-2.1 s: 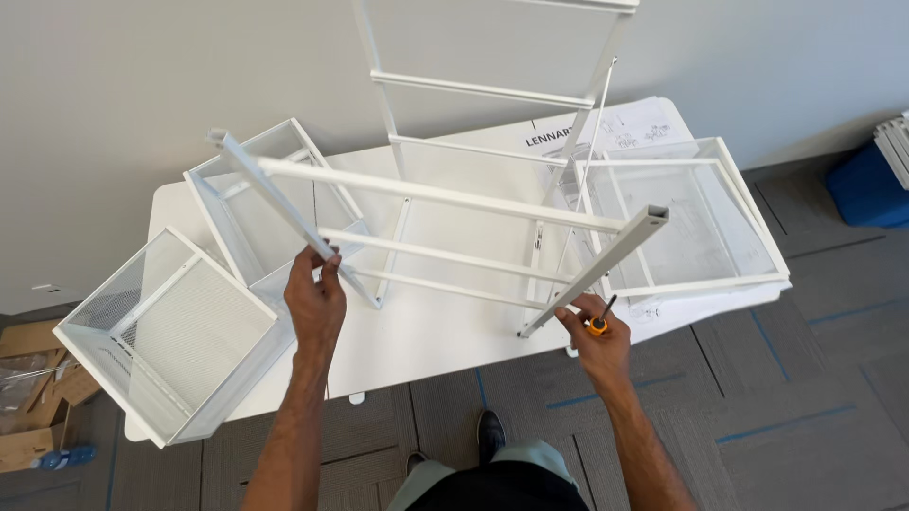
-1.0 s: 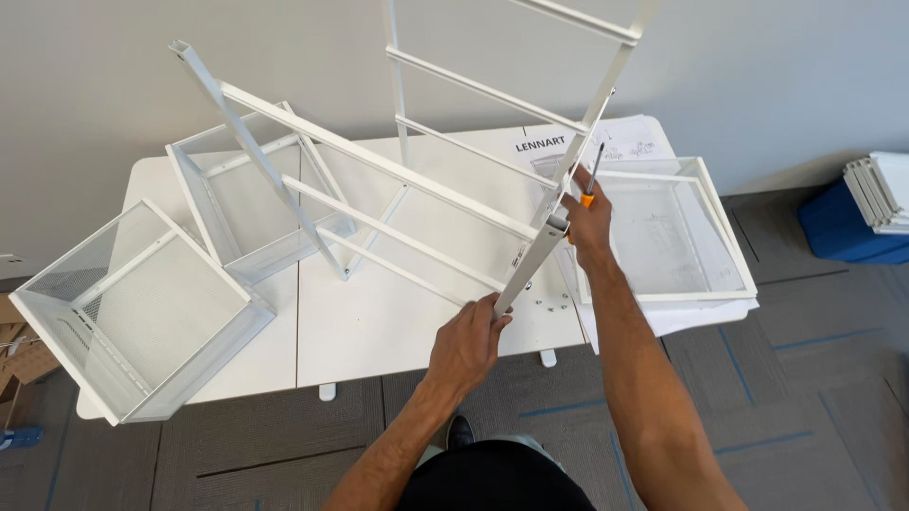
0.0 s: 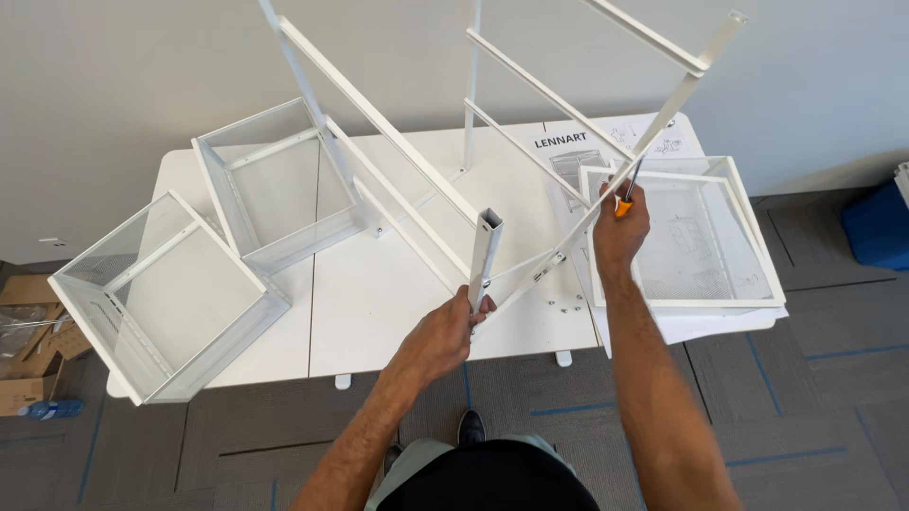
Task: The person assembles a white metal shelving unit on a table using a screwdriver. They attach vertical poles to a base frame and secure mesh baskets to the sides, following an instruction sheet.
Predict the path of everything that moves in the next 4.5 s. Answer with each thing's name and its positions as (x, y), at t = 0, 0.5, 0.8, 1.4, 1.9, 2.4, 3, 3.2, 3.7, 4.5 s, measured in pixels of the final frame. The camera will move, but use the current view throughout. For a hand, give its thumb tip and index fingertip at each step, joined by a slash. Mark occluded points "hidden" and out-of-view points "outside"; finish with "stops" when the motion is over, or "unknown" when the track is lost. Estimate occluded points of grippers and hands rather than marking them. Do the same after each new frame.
white metal shelving frame: (466, 196) (473, 180) (437, 182) (421, 187) (430, 172) (427, 165) (426, 161) (426, 159) (431, 155) (430, 169)
orange-handled screwdriver: (625, 199) (602, 218) (570, 233) (554, 326) (611, 223) (610, 215) (599, 209) (601, 218) (591, 212) (597, 225)
left hand: (475, 319)/(484, 310) (405, 272)/(409, 257) (354, 251)/(348, 222) (439, 282)/(434, 262) (567, 161)/(566, 155) (559, 157)/(560, 158) (557, 155)/(560, 159) (556, 154)/(560, 159) (553, 156)/(564, 156) (551, 176)/(565, 169)
right hand: (608, 187)/(617, 177) (574, 208)/(590, 199) (549, 226)/(566, 209) (543, 333)/(554, 316) (612, 233)/(614, 215) (607, 228)/(606, 213) (600, 226)/(613, 201) (606, 221)/(576, 215) (585, 236)/(603, 217) (595, 235)/(601, 209)

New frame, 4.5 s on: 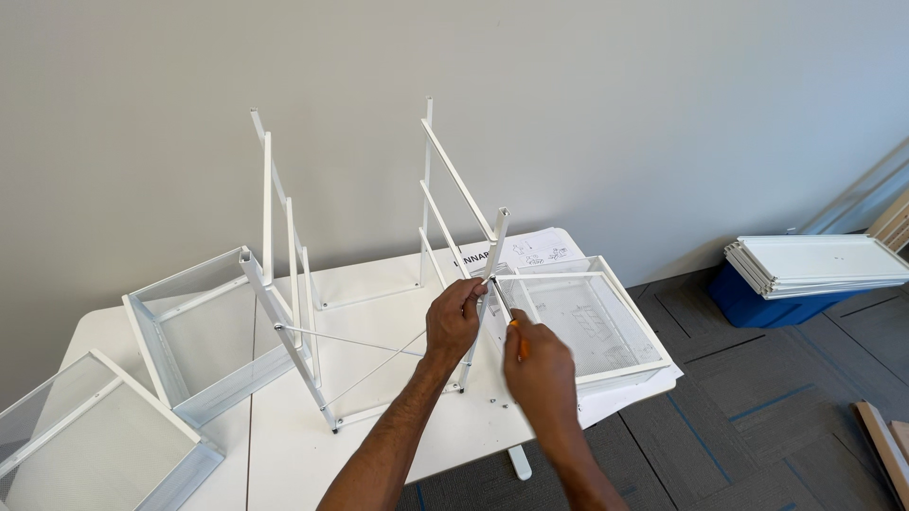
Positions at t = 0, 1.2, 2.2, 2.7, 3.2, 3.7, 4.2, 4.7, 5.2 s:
right hand: (512, 330)/(513, 310) (509, 335)/(521, 309) (523, 328)/(517, 315) (521, 327)/(512, 332) (512, 331)/(519, 315) (511, 336)/(521, 327) (511, 328)/(514, 340) (517, 331)/(520, 319) (518, 327)/(520, 322)

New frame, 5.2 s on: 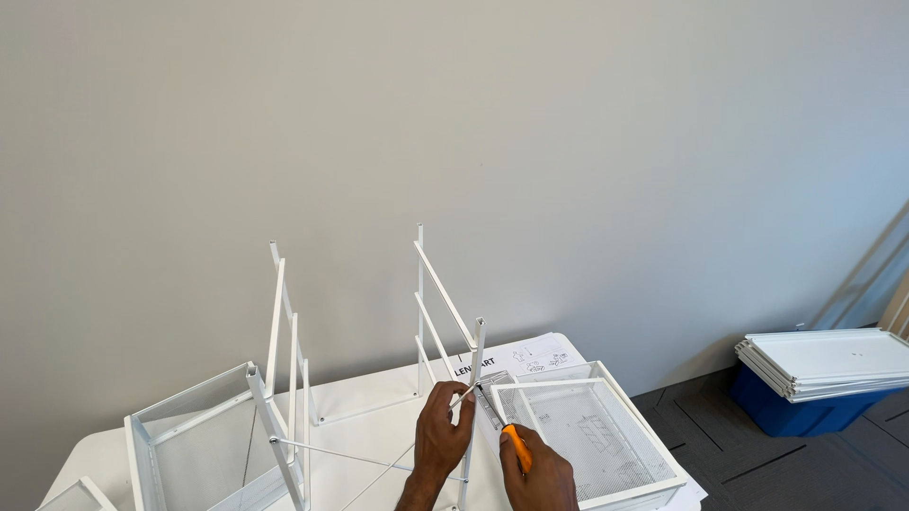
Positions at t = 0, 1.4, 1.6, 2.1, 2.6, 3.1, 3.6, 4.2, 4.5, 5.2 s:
right hand: (506, 438)/(510, 432) (516, 428)/(504, 445) (503, 442)/(502, 449) (507, 443)/(508, 429) (509, 440)/(503, 420) (525, 433)/(510, 443) (512, 442)/(505, 430) (510, 448)/(510, 427) (496, 445)/(504, 430) (501, 443)/(500, 428)

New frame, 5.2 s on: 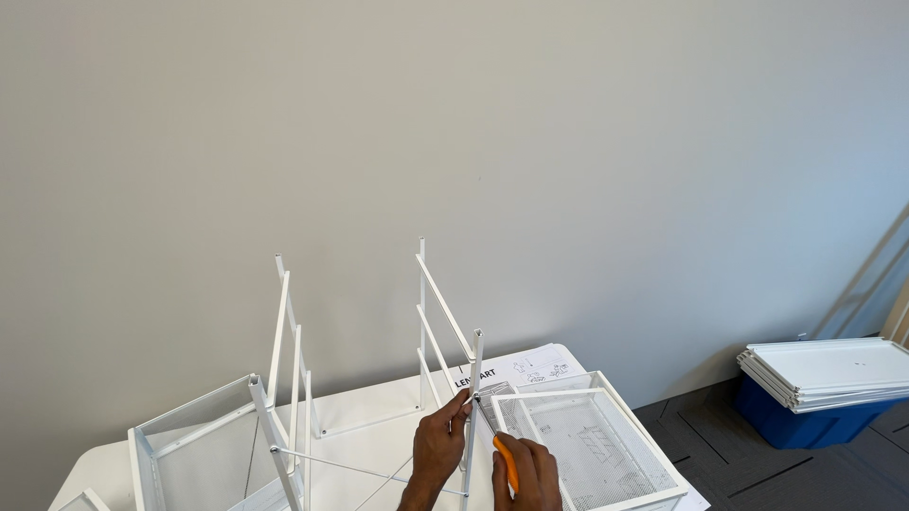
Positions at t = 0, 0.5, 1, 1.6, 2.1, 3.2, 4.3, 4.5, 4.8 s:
orange-handled screwdriver: (498, 441) (500, 444) (498, 450) (500, 449) (500, 453) outside outside outside outside
left hand: (465, 406)/(471, 390) (466, 407)/(470, 389) (465, 407)/(471, 391) (466, 408)/(471, 390) (465, 409)/(472, 392) (462, 509)/(459, 484) outside outside (463, 507)/(468, 495)
right hand: (501, 451)/(500, 436) (498, 456)/(506, 439) (491, 457)/(492, 442) (499, 463)/(506, 438) (504, 473)/(500, 442) outside outside outside outside

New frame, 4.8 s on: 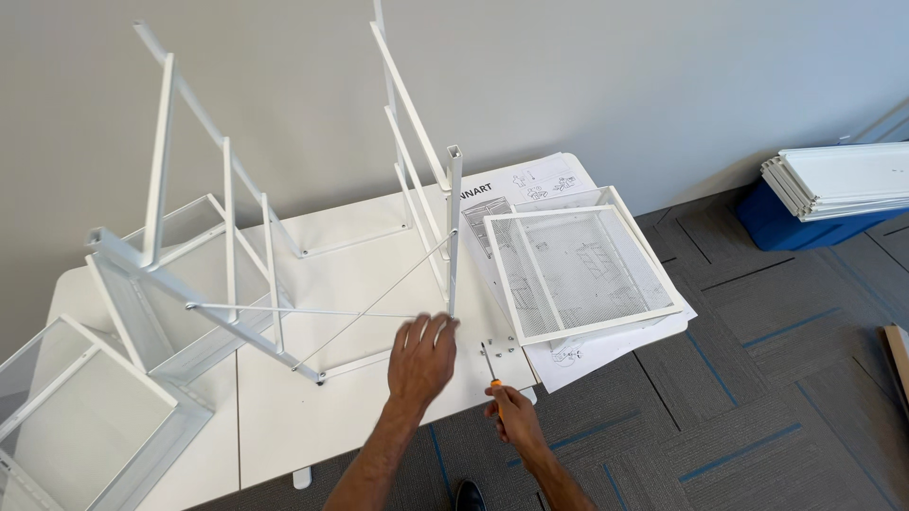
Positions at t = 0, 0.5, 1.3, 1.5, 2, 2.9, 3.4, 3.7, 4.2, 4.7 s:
orange-handled screwdriver: (496, 383) (471, 357) (469, 355) (467, 353) (463, 359) stops
left hand: (448, 331)/(453, 319) (427, 323)/(434, 314) (452, 288)/(448, 292) (446, 289)/(445, 303) (444, 290)/(439, 300) (453, 286)/(441, 299) (446, 284)/(441, 297) (440, 288)/(440, 303) stops
right hand: (497, 389)/(483, 393) (471, 361)/(460, 367) (471, 357)/(460, 365) (466, 358)/(458, 364) (465, 353)/(444, 358) (462, 352)/(448, 360) (455, 356)/(445, 364) (457, 360)/(470, 362) (457, 354)/(457, 361) (459, 354)/(443, 375)

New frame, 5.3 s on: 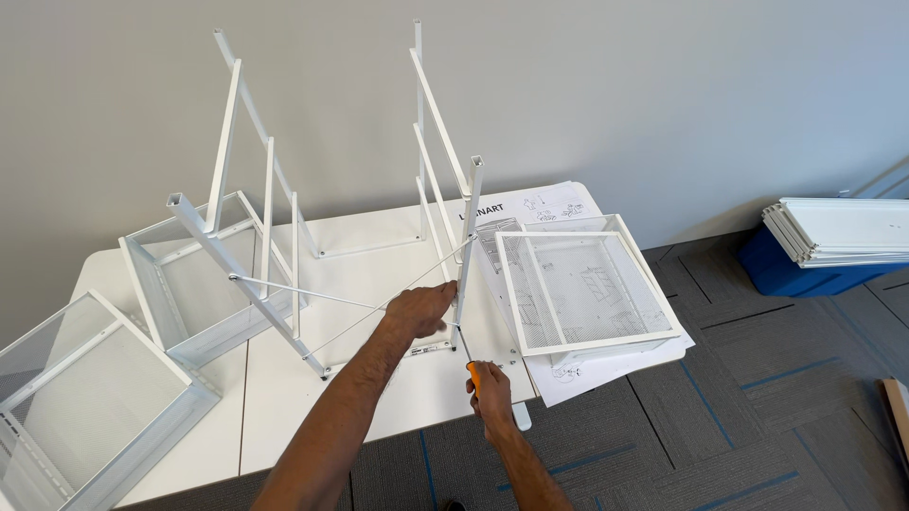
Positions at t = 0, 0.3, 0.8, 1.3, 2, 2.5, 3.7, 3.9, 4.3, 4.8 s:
left hand: (438, 328)/(447, 299) (424, 316)/(446, 294) stops
right hand: (479, 364)/(465, 367) (470, 363)/(477, 361) (459, 366)/(464, 365) (463, 369)/(462, 365) (466, 363)/(472, 361) (469, 362)/(452, 372) (463, 368)/(473, 360) stops

